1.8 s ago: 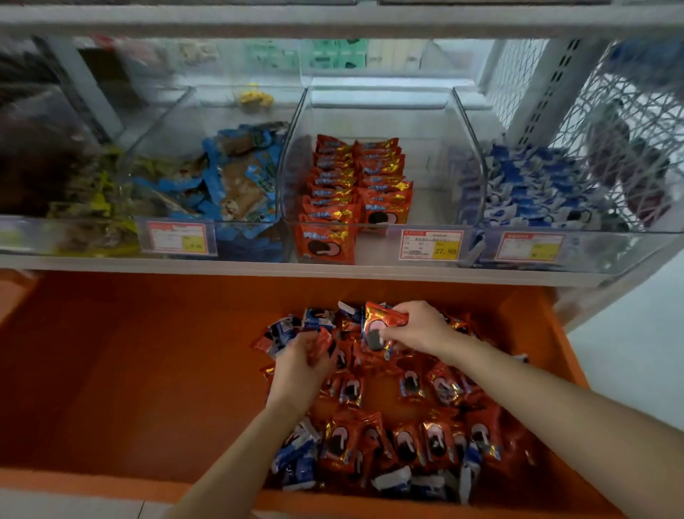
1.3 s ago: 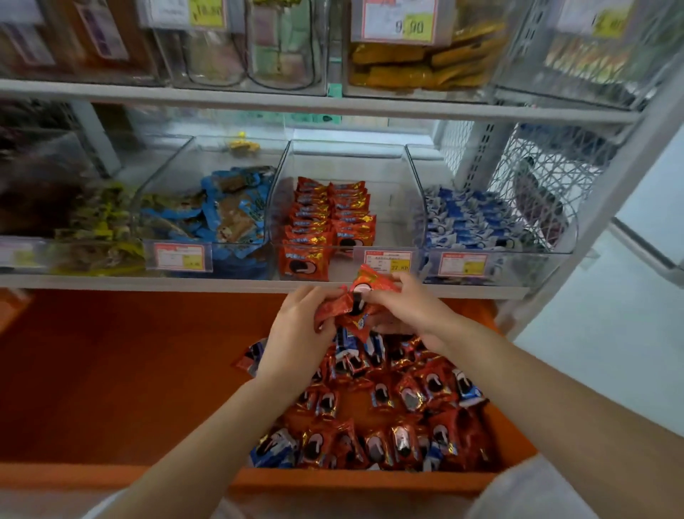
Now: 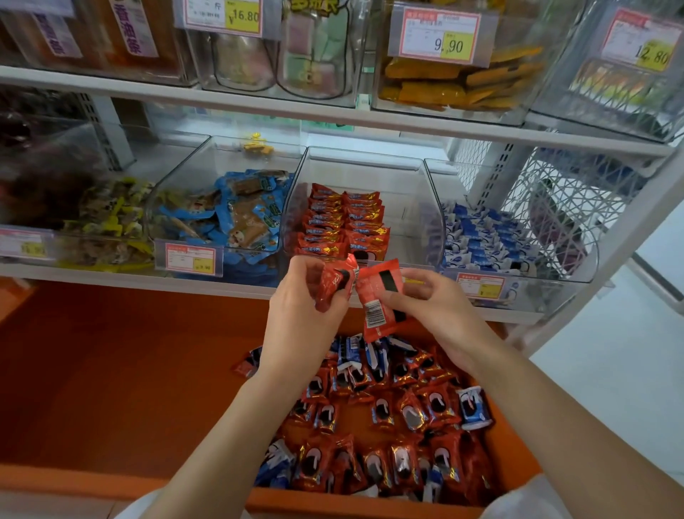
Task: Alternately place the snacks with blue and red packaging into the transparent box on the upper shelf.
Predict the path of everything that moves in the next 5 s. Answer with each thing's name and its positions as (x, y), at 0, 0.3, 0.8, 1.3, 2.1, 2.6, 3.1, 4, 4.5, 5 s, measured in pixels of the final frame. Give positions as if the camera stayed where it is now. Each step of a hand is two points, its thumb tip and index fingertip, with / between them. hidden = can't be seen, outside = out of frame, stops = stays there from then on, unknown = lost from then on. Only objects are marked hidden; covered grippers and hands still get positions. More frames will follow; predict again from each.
red Oreo snack packet: (379, 300) (376, 292) (375, 283) (387, 303) (371, 254) (377, 278) (397, 229) (370, 251) (371, 250) hidden
red Oreo snack packet: (335, 282) (322, 277) (339, 279) (352, 279) (340, 280) (335, 260) (311, 254) (318, 240) (317, 233) (333, 249)
left hand: (349, 284)/(329, 265) (336, 277)/(319, 254) (359, 287)/(339, 266) (367, 292)/(358, 267) (340, 261)/(340, 265) (348, 266)/(341, 245) (324, 251)/(307, 233) (332, 238)/(320, 230) (321, 226)/(311, 216) (334, 257)/(334, 234)
right hand: (373, 291)/(392, 269) (380, 281)/(388, 259) (378, 283)/(376, 267) (379, 287)/(380, 288) (373, 261)/(373, 242) (366, 292)/(371, 256) (403, 229)/(401, 227) (364, 264)/(366, 253) (356, 231)/(377, 249) (366, 211)/(336, 254)

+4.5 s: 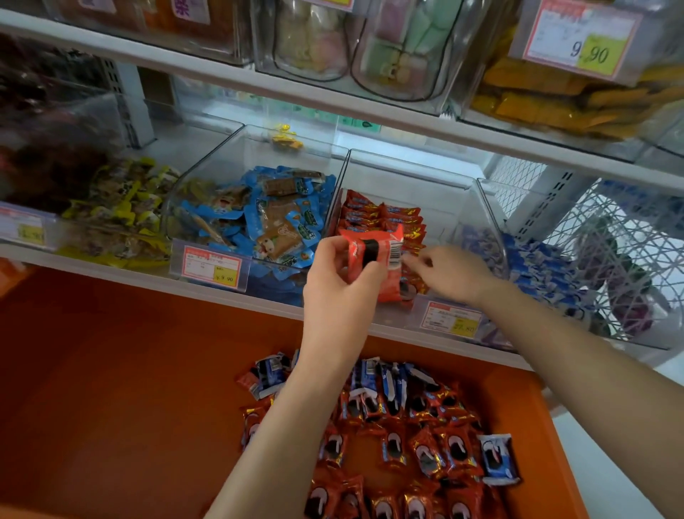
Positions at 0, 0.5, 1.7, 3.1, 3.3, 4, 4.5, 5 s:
red Oreo snack packet: (374, 262) (399, 289) (435, 317) (484, 276) (458, 265) (397, 291) (394, 303) (393, 304)
left hand: (381, 256)/(368, 240) (396, 298)/(404, 272) (405, 310)/(401, 308) (398, 302)/(405, 272) (391, 315)/(399, 266) (391, 316)/(392, 265) (390, 319)/(392, 268) (393, 327)/(394, 266)
right hand: (400, 254)/(421, 277) (445, 247)/(394, 292) (472, 294)/(444, 287) (484, 284)/(493, 266) (461, 275)/(468, 255) (407, 290)/(402, 278) (400, 286)/(407, 286) (423, 317)/(416, 286)

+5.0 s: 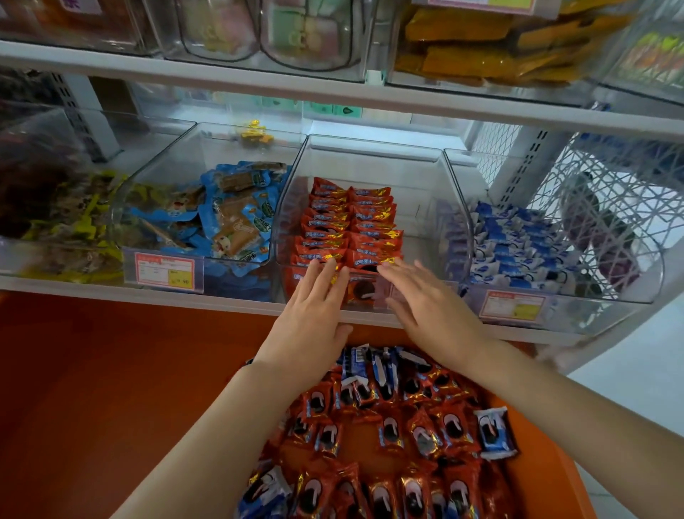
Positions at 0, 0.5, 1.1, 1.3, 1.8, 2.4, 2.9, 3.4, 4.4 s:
red Oreo snack packet: (390, 430) (390, 430) (391, 429) (384, 431) (375, 441) (378, 354) (410, 302) (384, 321) (419, 286)
red Oreo snack packet: (316, 401) (316, 401) (317, 398) (317, 399) (315, 414) (330, 349) (366, 322) (351, 327) (311, 322)
left hand: (355, 311)/(348, 248) (304, 398)/(316, 372) (319, 402)/(300, 385) (317, 406)/(295, 380) (319, 411)/(306, 392) (339, 354)/(333, 347) (364, 311)/(377, 310) (362, 308)/(347, 279) (287, 281)/(295, 284)
right hand: (387, 298)/(378, 267) (397, 393)/(383, 368) (390, 428)/(400, 427) (383, 427)/(405, 422) (374, 436)/(389, 427) (367, 362)/(379, 346) (391, 286)/(399, 280) (366, 305)/(349, 291) (424, 276)/(423, 278)

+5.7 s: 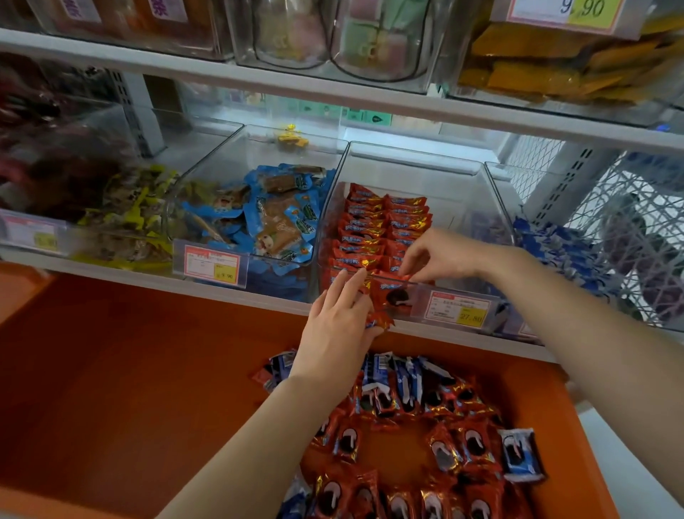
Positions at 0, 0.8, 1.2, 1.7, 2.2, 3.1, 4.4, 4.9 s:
red Oreo snack packet: (375, 319) (377, 317) (390, 314) (430, 307) (461, 213) (434, 207) (442, 218) (442, 218)
left hand: (384, 316)/(376, 290) (389, 312)/(379, 300) (396, 301)/(376, 280) (423, 288)/(422, 287) (377, 220)/(372, 203) (346, 222)/(348, 216) (358, 316)/(361, 276) (339, 405)/(347, 372)
right hand: (407, 281)/(397, 275) (398, 262)/(389, 272) (398, 305)/(387, 279) (430, 324)/(439, 283) (462, 215)/(467, 201) (438, 205)/(442, 193) (422, 303)/(422, 275) (432, 409)/(426, 377)

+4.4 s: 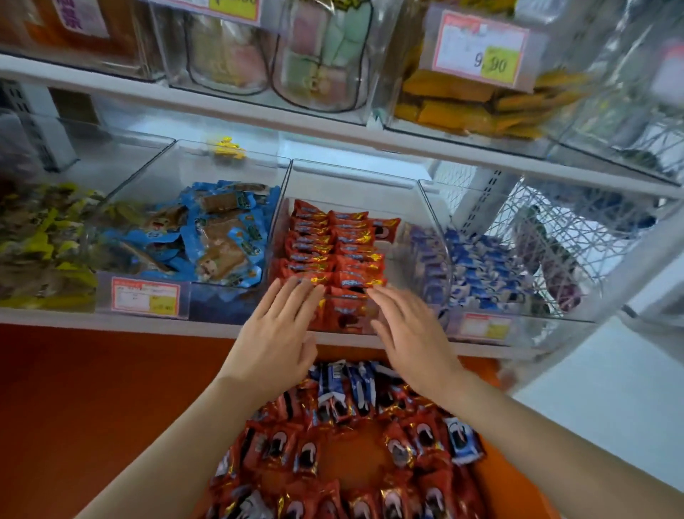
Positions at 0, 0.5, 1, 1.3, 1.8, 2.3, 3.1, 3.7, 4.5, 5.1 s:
red Oreo snack packet: hidden (330, 506) (330, 506) (333, 504) (354, 468) (380, 418) (456, 382) (463, 406) (468, 394) (398, 225)
red Oreo snack packet: (296, 505) (296, 505) (296, 505) (300, 518) (316, 448) (338, 384) (391, 358) (412, 367) (403, 352) (329, 264)
left hand: (311, 336)/(311, 295) (296, 428)/(302, 393) (298, 489)/(313, 448) (304, 513)/(321, 479) (320, 456)/(309, 438) (341, 373)/(322, 372) (394, 348)/(373, 338) (414, 358)/(398, 344) (423, 351)/(405, 320) (348, 267)/(332, 250)
right hand: (372, 318)/(370, 290) (388, 416)/(380, 387) (339, 485)/(334, 465) (326, 492)/(330, 489) (355, 454)/(357, 452) (389, 421)/(388, 411) (455, 389)/(434, 378) (457, 400)/(445, 389) (436, 380)/(434, 342) (397, 231)/(407, 215)

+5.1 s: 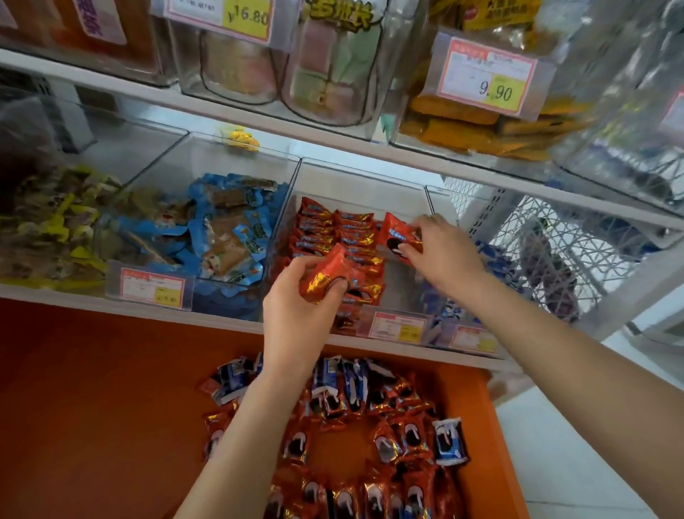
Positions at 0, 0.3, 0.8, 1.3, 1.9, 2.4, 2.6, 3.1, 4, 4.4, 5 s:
red Oreo snack packet: (400, 237) (389, 227) (379, 232) (375, 230) (377, 229) (377, 229) (377, 229) (377, 229) hidden hidden hidden
red Oreo snack packet: (327, 275) (312, 258) (300, 257) (300, 259) (312, 258) (349, 277) (360, 276) (362, 284) (386, 238) stops
left hand: (346, 277)/(332, 258) (331, 260)/(317, 246) (316, 257)/(303, 248) (314, 259)/(303, 252) (324, 257)/(306, 248) (363, 289)/(340, 245) (361, 280)/(343, 256) (352, 296)/(351, 264) (331, 315)/(329, 305) stops
right hand: (399, 241)/(411, 225) (404, 231)/(408, 215) (389, 236)/(393, 226) (384, 239)/(386, 222) (344, 238)/(341, 218) (347, 281)/(346, 265) (372, 271)/(370, 266) (364, 293)/(367, 264) (386, 242)/(391, 233) (389, 246)/(394, 232) (395, 242)/(397, 235)

